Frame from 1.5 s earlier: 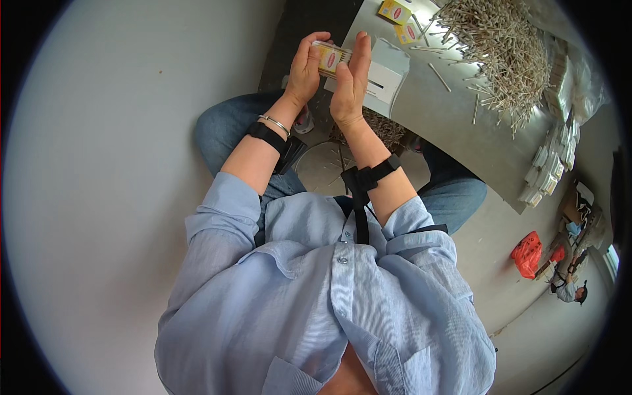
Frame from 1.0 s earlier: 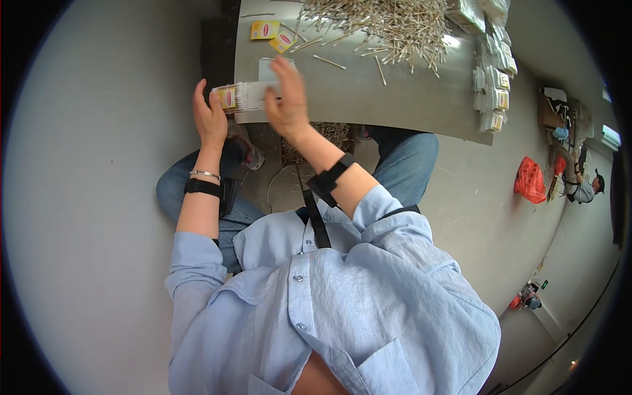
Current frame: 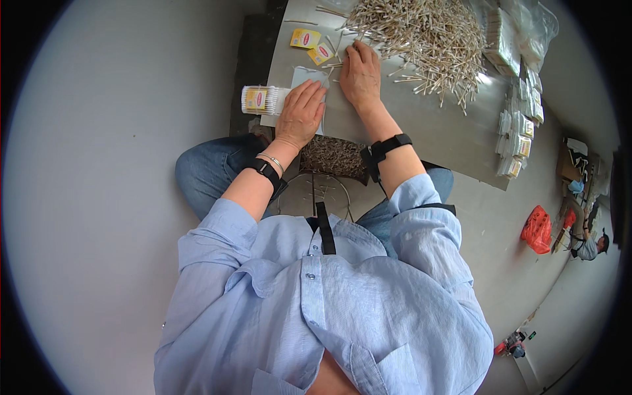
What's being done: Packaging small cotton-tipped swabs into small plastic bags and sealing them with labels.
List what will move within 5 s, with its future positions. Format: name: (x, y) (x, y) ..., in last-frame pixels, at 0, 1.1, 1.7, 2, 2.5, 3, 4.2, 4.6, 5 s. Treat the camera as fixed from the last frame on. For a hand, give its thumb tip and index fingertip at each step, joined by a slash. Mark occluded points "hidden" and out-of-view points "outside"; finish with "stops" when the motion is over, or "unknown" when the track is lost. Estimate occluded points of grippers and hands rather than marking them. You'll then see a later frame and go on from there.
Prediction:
bunch of cotton swabs: hidden (337, 104) (329, 99) (330, 99) (321, 102) (319, 101) (325, 110) stops
left hand: (320, 105)/(325, 89) (320, 109)/(323, 94) (323, 104)/(321, 97) (322, 114)/(319, 97) (301, 112)/(310, 95) (307, 106)/(310, 87) (325, 119)/(322, 103) (325, 118)/(319, 94) (325, 116)/(318, 86)
right hand: (345, 60)/(347, 47) (364, 101)/(361, 89) (332, 120)/(331, 104) (332, 113)/(338, 102) (319, 122)/(329, 112) (332, 111)/(332, 103) (343, 50)/(334, 39) (341, 72)/(336, 65) (327, 80)/(324, 76)

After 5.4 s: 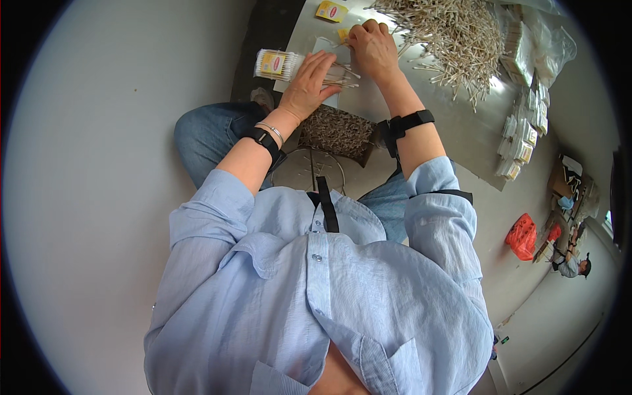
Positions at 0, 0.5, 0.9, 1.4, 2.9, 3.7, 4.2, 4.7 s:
bunch of cotton swabs: (339, 79) (337, 74) (330, 74) (335, 80) (341, 76) (336, 74) (335, 74) (323, 71)
left hand: (340, 90)/(334, 55) (340, 88)/(328, 50) (338, 89)/(327, 50) (340, 91)/(331, 56) (332, 85)/(342, 66) (337, 88)/(326, 46) (334, 85)/(325, 45) (312, 66)/(312, 41)
right hand: (350, 42)/(351, 35) (357, 79)/(358, 75) (343, 71)/(346, 67) (367, 106)/(370, 104) (395, 66)/(399, 69) (358, 71)/(368, 52) (359, 73)/(375, 55) (314, 92)/(339, 57)

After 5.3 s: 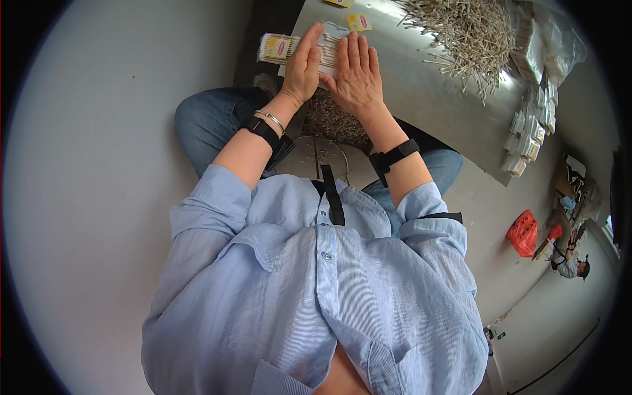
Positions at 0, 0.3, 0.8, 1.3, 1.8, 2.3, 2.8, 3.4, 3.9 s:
left hand: (318, 48)/(318, 26) (319, 47)/(320, 26) (317, 47)/(321, 25) (327, 48)/(327, 26) (325, 46)/(329, 25) (319, 43)/(329, 27) (312, 41)/(324, 25) (317, 92)/(330, 68) (320, 91)/(331, 68)
right hand: (317, 78)/(345, 41) (320, 78)/(344, 45) (324, 71)/(345, 42) (323, 75)/(334, 45) (355, 50)/(360, 31) (353, 52)/(358, 32) (317, 83)/(342, 48) (322, 86)/(342, 47) unknown

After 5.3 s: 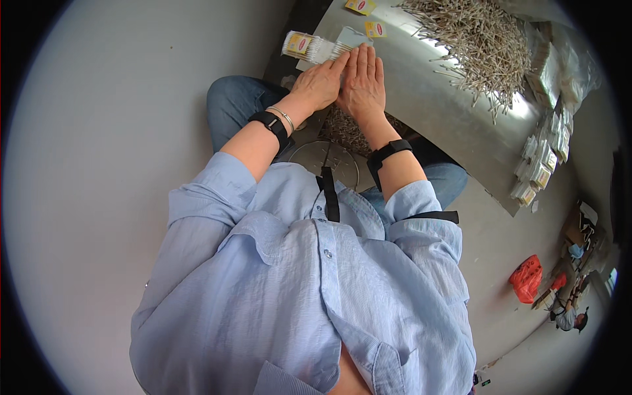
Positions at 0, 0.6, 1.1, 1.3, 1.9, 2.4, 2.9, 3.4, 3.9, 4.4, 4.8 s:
bunch of cotton swabs: (342, 50) (340, 51) (339, 51) (340, 54) (342, 61) (342, 61) (341, 60) (344, 59) (346, 60) (344, 62) (342, 84)
single cotton swab: hidden hidden hidden hidden hidden hidden hidden hidden hidden (352, 55) (352, 79)
left hand: (336, 77)/(343, 53) (333, 74)/(341, 51) (342, 75)/(346, 51) (344, 76)/(348, 55) (330, 52)/(332, 51) (332, 54)/(329, 51) (327, 49)/(326, 46) (331, 78)/(324, 82) (343, 94)/(346, 86) (340, 54)/(339, 41) (348, 65)/(348, 63)

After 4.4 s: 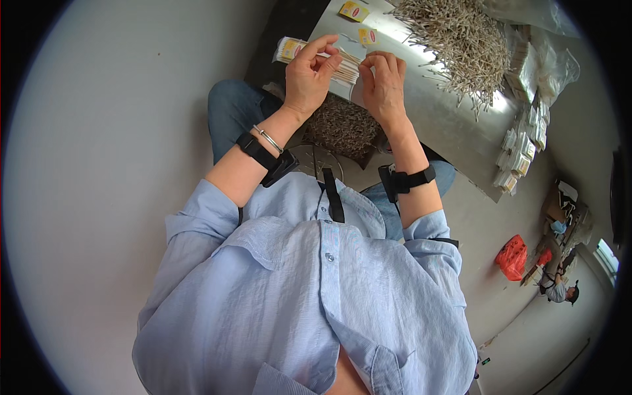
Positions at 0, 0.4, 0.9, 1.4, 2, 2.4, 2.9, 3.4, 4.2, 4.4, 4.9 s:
bunch of cotton swabs: (346, 68) (351, 87) stops
single cotton swab: (351, 61) (358, 86) (380, 118) (383, 143) (392, 162) (387, 160) (390, 159) (390, 154) (393, 159) (393, 146) (371, 138)
left hand: (340, 60)/(339, 47) (359, 74)/(355, 70) (379, 134)/(389, 99) (381, 143)/(383, 132) (396, 177)/(411, 157) (387, 164)/(388, 152) (393, 167)/(397, 150) (393, 176)/(400, 154) (395, 180)/(410, 164) (390, 168)/(406, 143) (377, 149)/(377, 132)
right hand: (363, 71)/(365, 65) (361, 94)/(367, 89) (378, 129)/(369, 126) (379, 147)/(367, 148) (393, 160)/(374, 144) (382, 162)/(365, 166) (388, 162)/(369, 167) (391, 168)/(365, 153) (388, 165)/(382, 155) (390, 159)/(384, 150) (373, 146)/(359, 144)

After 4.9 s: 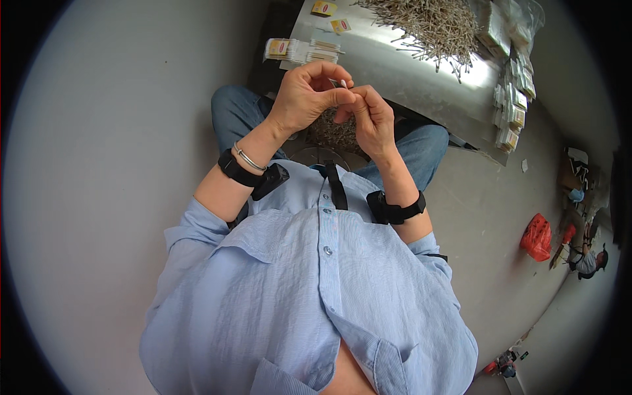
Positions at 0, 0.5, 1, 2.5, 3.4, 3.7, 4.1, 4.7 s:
bunch of cotton swabs: (322, 54) (322, 54) (322, 54) (323, 38) (320, 30) stops
single cotton swab: (347, 88) (356, 90) (347, 115) hidden hidden hidden hidden hidden
left hand: (351, 91)/(350, 81) (355, 99)/(355, 94) (324, 108)/(319, 96) (320, 54)/(315, 31) (318, 45)/(322, 32) (315, 44)/(320, 32) stops
right hand: (350, 95)/(340, 100) (360, 100)/(343, 106) (356, 116)/(358, 112) (335, 47)/(331, 41) (355, 41)/(355, 32) (346, 41)/(352, 30) (328, 66)/(325, 45) (337, 50)/(346, 36)

